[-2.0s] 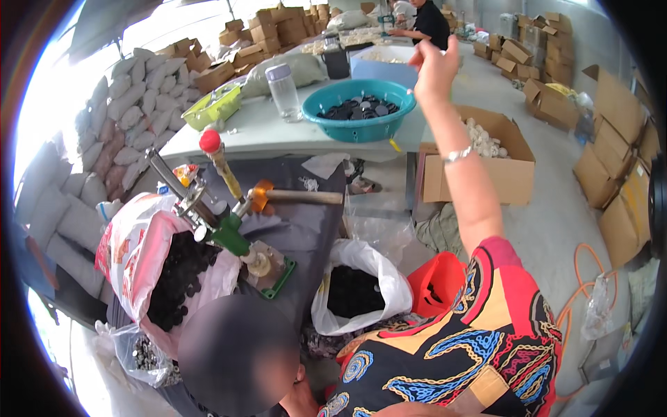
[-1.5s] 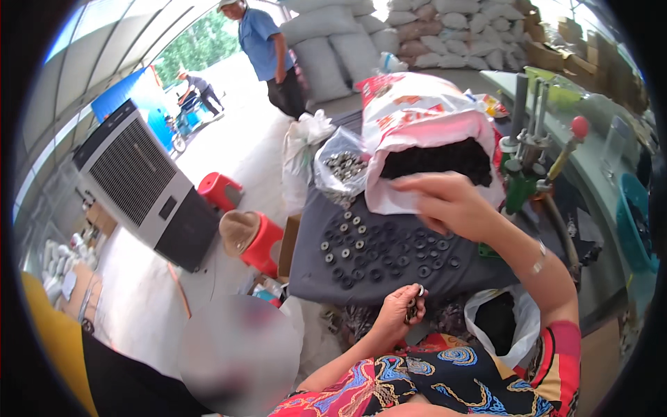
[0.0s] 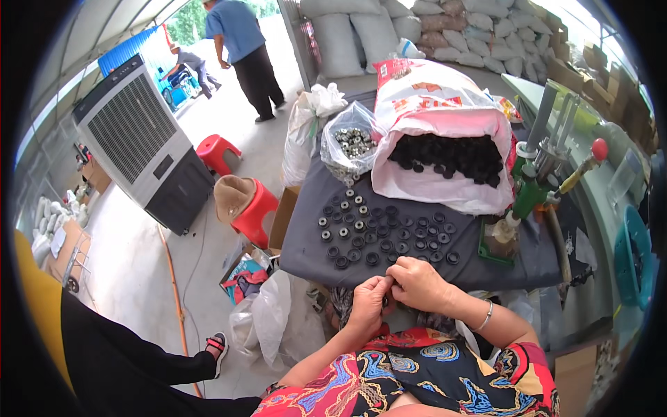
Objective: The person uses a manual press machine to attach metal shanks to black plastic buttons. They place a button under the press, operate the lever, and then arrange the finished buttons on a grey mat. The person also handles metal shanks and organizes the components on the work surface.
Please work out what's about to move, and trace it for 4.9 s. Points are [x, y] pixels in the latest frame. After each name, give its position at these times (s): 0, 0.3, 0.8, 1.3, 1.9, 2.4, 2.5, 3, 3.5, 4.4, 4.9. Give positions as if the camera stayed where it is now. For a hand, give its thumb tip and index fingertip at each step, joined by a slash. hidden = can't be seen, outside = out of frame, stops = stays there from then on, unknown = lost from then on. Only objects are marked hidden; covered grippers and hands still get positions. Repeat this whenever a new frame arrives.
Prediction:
small round metal shank: hidden [369, 308] [362, 310] [359, 305] hidden hidden hidden hidden [343, 309] [344, 309] [354, 314]
small round metal shank: hidden [401, 267] [373, 234] [345, 205] stops
left hand: [386, 274]/[391, 285] [372, 290]/[379, 288] [362, 288]/[370, 286] [352, 284]/[364, 285] [357, 275]/[363, 270] [373, 282]/[384, 292] [373, 282]/[385, 292] [369, 283]/[378, 292] [328, 284]/[344, 283] [329, 283]/[350, 279] [343, 285]/[363, 286]
right hand: [393, 285]/[395, 280] [401, 272]/[400, 265] [378, 239]/[374, 232] [378, 239]/[375, 236] [362, 302]/[360, 290] [382, 285]/[382, 280] [380, 287]/[378, 281] [377, 293]/[372, 283] [362, 257]/[357, 250] [357, 306]/[354, 302] [386, 276]/[382, 267]

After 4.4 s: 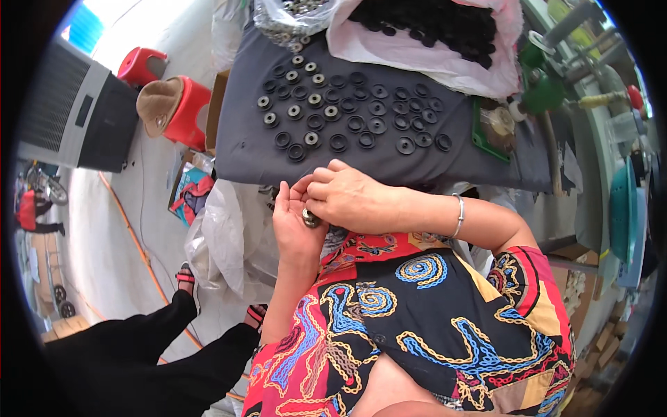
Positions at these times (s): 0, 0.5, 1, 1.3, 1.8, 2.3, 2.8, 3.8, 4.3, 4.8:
small round metal shank: [310, 218] [324, 224] [325, 217] [325, 214] [334, 208] hidden hidden [343, 203] [334, 197] [343, 198]
small round metal shank: hidden [354, 163] [334, 111] stops
left hand: [283, 184]/[311, 177] [302, 186]/[330, 184] [305, 180]/[332, 182] [305, 177]/[330, 178] [310, 167]/[340, 170] [320, 152]/[354, 152] [350, 137]/[375, 145] [325, 162]/[350, 165] [318, 160]/[341, 161] [314, 154]/[354, 149]
right hand: [326, 214]/[322, 209] [361, 169]/[354, 157] [387, 128]/[379, 117] [382, 133]/[379, 124] [378, 126]/[378, 125] [358, 192]/[351, 182] [371, 186]/[373, 181] [382, 116]/[380, 111] [375, 115]/[375, 108] [360, 203]/[353, 193]

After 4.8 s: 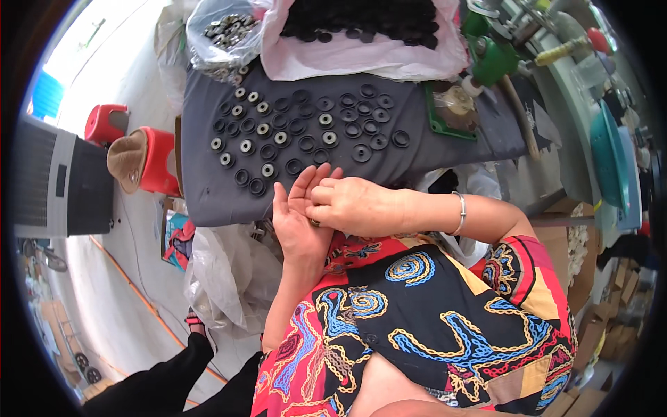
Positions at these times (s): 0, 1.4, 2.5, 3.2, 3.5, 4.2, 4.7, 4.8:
small round metal shank: [314, 221] hidden [332, 101] stops
handful of metal shanks: hidden hidden [229, 25] [306, 204] [330, 216] [358, 223] [344, 227] [340, 228]
left hand: [277, 184]/[314, 169] [203, 199]/[215, 185] [204, 188]/[207, 181] [288, 181]/[312, 165] [323, 191]/[338, 188] [347, 194]/[360, 192] [330, 200]/[344, 198] [326, 202]/[341, 198]
right hand: [332, 222]/[323, 214] [315, 90]/[321, 79] [229, 14]/[232, 13] [310, 222]/[318, 216] [340, 229]/[348, 226] [412, 153]/[414, 143] [375, 135]/[368, 117] [358, 140]/[354, 119]

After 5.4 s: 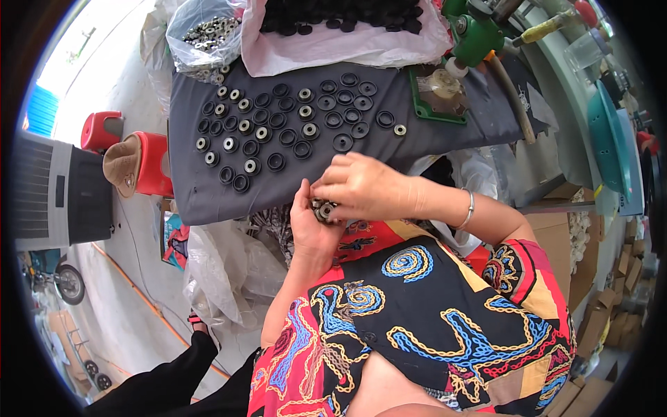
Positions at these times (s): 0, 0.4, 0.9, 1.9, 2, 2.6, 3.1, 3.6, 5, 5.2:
handful of metal shanks: [324, 211] [322, 211] [339, 205] [306, 212] [306, 213] [333, 205] [340, 215] [320, 212] stops
small round metal shank: hidden hidden [336, 185] [324, 100] stops
small round metal shank: hidden hidden hidden hidden hidden hidden hidden [340, 78] [358, 131] [355, 129]
left hand: [304, 179]/[324, 173] [311, 184]/[327, 180] [329, 178]/[340, 183] [285, 188]/[306, 186] [284, 188]/[306, 186] [297, 179]/[325, 181] [300, 179]/[328, 180] [293, 181]/[323, 177] [300, 179]/[324, 178] [301, 178]/[325, 177]
right hand: [336, 214]/[323, 195] [334, 216]/[333, 202] [345, 186]/[336, 175] [335, 104]/[329, 98] [335, 103]/[330, 99] [321, 187]/[312, 178] [327, 204]/[318, 195] [344, 86]/[338, 77] [365, 137]/[363, 130] [362, 138]/[361, 130]

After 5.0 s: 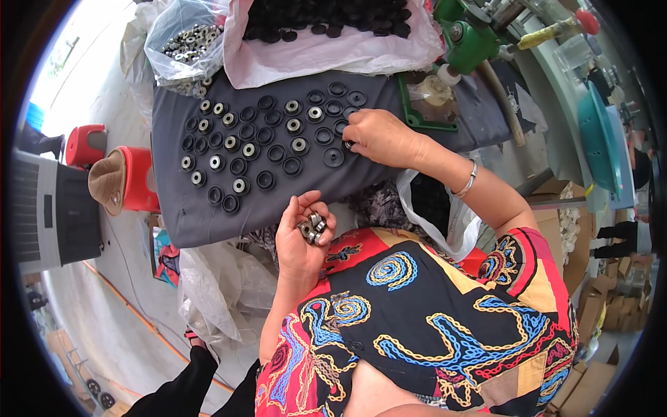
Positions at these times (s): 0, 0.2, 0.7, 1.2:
right hand: [355, 148]/[353, 141] [352, 149]/[351, 141] [329, 220]/[320, 207] [321, 228]/[319, 217]

